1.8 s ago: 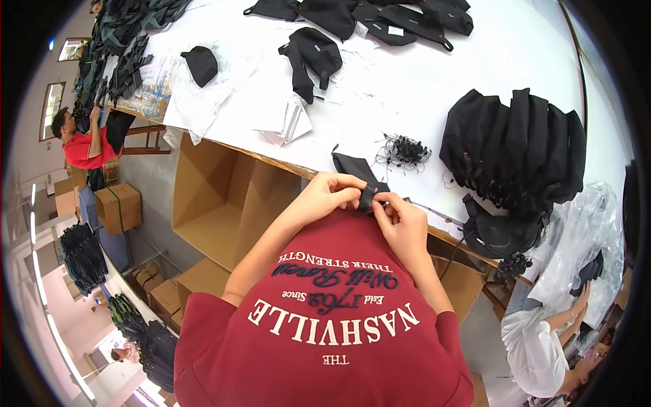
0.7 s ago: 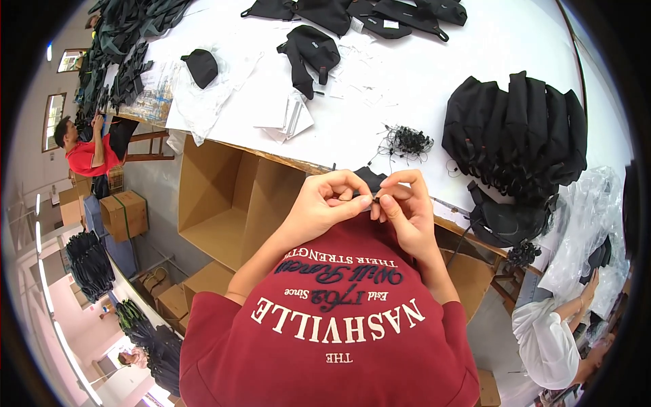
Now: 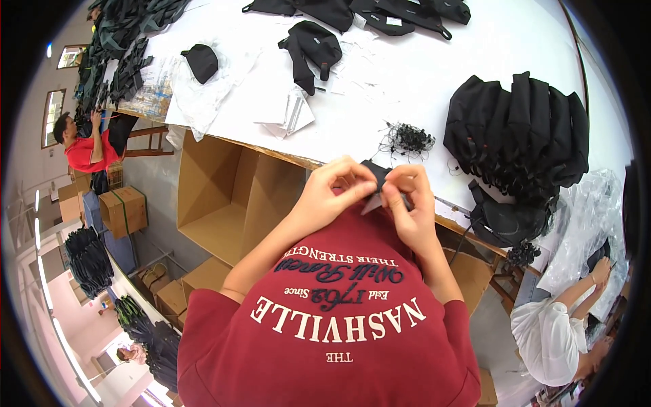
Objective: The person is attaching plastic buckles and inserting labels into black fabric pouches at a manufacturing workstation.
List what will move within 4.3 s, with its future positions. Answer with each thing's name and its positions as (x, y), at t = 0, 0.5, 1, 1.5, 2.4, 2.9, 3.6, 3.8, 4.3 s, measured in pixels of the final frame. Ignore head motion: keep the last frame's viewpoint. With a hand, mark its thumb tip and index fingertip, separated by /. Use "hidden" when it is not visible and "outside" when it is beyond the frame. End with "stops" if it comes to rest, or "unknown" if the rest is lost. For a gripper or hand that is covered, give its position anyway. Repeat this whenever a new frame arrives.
black fabric zip pouch: (374, 175) (380, 163) (396, 165) (397, 165) (350, 189) (354, 190) (381, 174) (380, 176) (393, 150)
black and white hang tag: (373, 202) (404, 173) (417, 187) (426, 193) (398, 132) (403, 128) hidden hidden hidden
left hand: (366, 184)/(364, 179) (376, 178)/(377, 158) (390, 171)/(390, 162) (382, 162)/(381, 153) (333, 191)/(329, 182) (334, 192)/(331, 184) (360, 181)/(364, 171) (368, 174)/(370, 167) (344, 84)/(342, 82)
right hand: (387, 187)/(392, 176) (419, 165)/(419, 159) (443, 174)/(442, 170) (412, 198)/(423, 185) (412, 130)/(399, 147) (417, 131)/(410, 156) (381, 178)/(394, 174) (388, 191)/(396, 182) (408, 172)/(413, 169)

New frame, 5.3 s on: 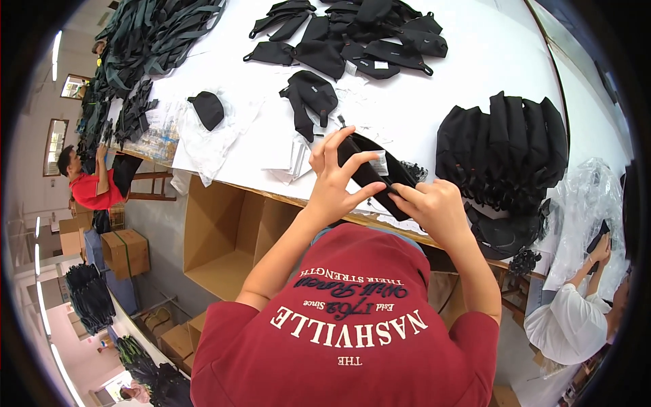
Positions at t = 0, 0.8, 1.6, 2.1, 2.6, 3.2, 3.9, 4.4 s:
black fabric zip pouch: (374, 175) (356, 168) (373, 185) (370, 188) (354, 157) (384, 209) (462, 128) (452, 131)
left hand: (382, 185)/(370, 165) (360, 183)/(365, 168) (375, 189)/(374, 172) (369, 177)/(378, 176) (340, 151)/(352, 148) (337, 195)/(337, 179) (350, 195)/(349, 194) (362, 201)/(358, 193)
right hand: (399, 199)/(401, 190) (383, 205)/(391, 185) (416, 171)/(401, 161) (396, 185)/(399, 180) (394, 206)/(398, 178) (418, 212)/(414, 192) (453, 157)/(459, 129) (396, 188)/(398, 180)

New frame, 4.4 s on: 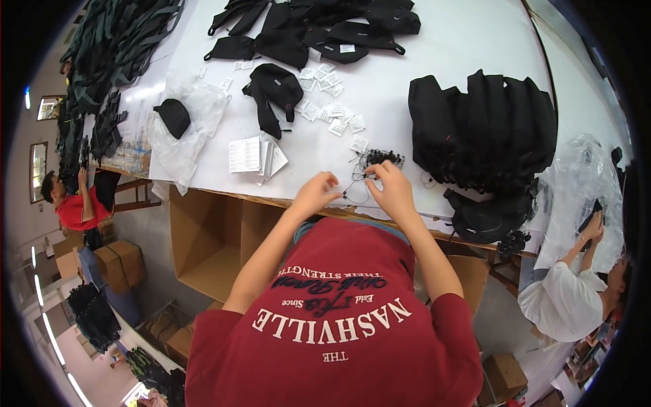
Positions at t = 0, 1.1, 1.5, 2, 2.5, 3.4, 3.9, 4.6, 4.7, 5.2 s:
black fabric zip pouch: (278, 85) (278, 85) (278, 85) (278, 85) (278, 85) (278, 85) (278, 85) (270, 89) (280, 89) (328, 130)
black and white hang tag: (244, 155) (251, 154) (237, 155) (276, 170) (304, 199) (317, 205) (320, 223) (333, 168) (344, 163) (341, 176)
black string tag fastener: (356, 189) (358, 188) (353, 199) (349, 198) (333, 196) (336, 188) (332, 201) (338, 186) (346, 185) (337, 165)
left hand: (338, 194)/(333, 185) (276, 162)/(247, 149) (250, 154)/(218, 146) (279, 168)/(273, 158) (314, 200)/(307, 188) (323, 203)/(323, 190) (320, 197)/(325, 198) (297, 121)/(287, 122) (298, 122)/(285, 122) (329, 165)/(331, 159)
right hand: (371, 179)/(373, 172) (362, 167)/(359, 185) (357, 185)/(358, 197) (350, 186)/(354, 198) (337, 193)/(340, 196) (340, 194)/(341, 190) (336, 202)/(339, 197) (341, 174)/(341, 180) (346, 174)/(345, 178) (345, 167)/(345, 166)

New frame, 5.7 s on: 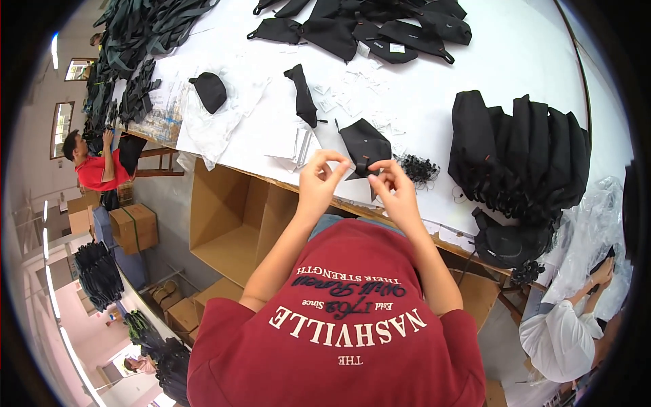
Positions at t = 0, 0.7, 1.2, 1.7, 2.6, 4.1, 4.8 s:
black fabric zip pouch: (365, 144) (364, 161) (372, 161) (375, 161) (370, 177) (359, 197) (362, 212)
black and white hang tag: (373, 190) (371, 200) (375, 200) (389, 218) (407, 245) hidden hidden
black string tag fastener: (360, 170) (366, 187) (377, 189) (377, 188) hidden hidden hidden
left hand: (348, 167)/(348, 165) (358, 188)/(359, 187) (368, 189)/(369, 190) (369, 187)/(369, 187) (399, 254)/(394, 249) (349, 220)/(352, 202) (349, 217)/(356, 208)
right hand: (371, 180)/(373, 174) (371, 191)/(373, 180) (384, 190)/(385, 183) (383, 192)/(387, 182) (370, 204)/(379, 195) (393, 212)/(396, 207) (408, 205)/(400, 186)

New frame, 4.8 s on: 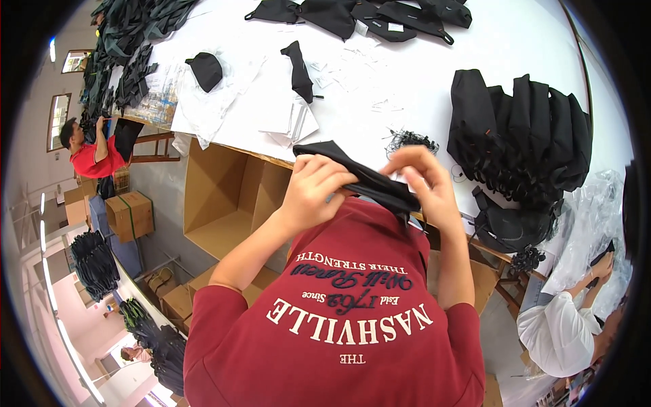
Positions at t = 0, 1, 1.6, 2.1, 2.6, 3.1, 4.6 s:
black fabric zip pouch: (356, 178) (348, 178) (363, 186) (361, 176) (360, 178) (383, 142) (323, 161)
black and white hang tag: hidden (427, 127) (373, 161) hidden hidden hidden hidden
small white sachet: hidden hidden hidden hidden (373, 100) (381, 144) hidden
left hand: (343, 189)/(351, 179) (332, 189)/(328, 180) (354, 190)/(353, 181) (357, 188)/(355, 179) (377, 100)/(371, 95) (370, 148)/(370, 134) (319, 179)/(341, 151)
right hand: (405, 174)/(396, 155) (439, 139)/(443, 132) (391, 158)/(390, 146) (374, 181)/(374, 167) (380, 198)/(378, 189) (398, 168)/(393, 155) (363, 191)/(348, 169)

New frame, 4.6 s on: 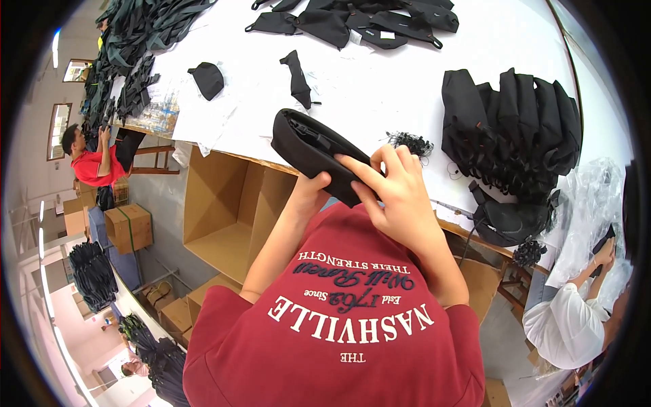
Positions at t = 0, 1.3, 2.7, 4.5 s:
black fabric zip pouch: (323, 156) (308, 171) (327, 159) (290, 147)
left hand: (319, 173)/(340, 149) (307, 177)/(308, 174) (320, 163)/(336, 155) (268, 151)/(298, 133)
right hand: (362, 182)/(347, 160) (394, 209)/(391, 201) (398, 199)/(402, 192) (360, 183)/(371, 172)

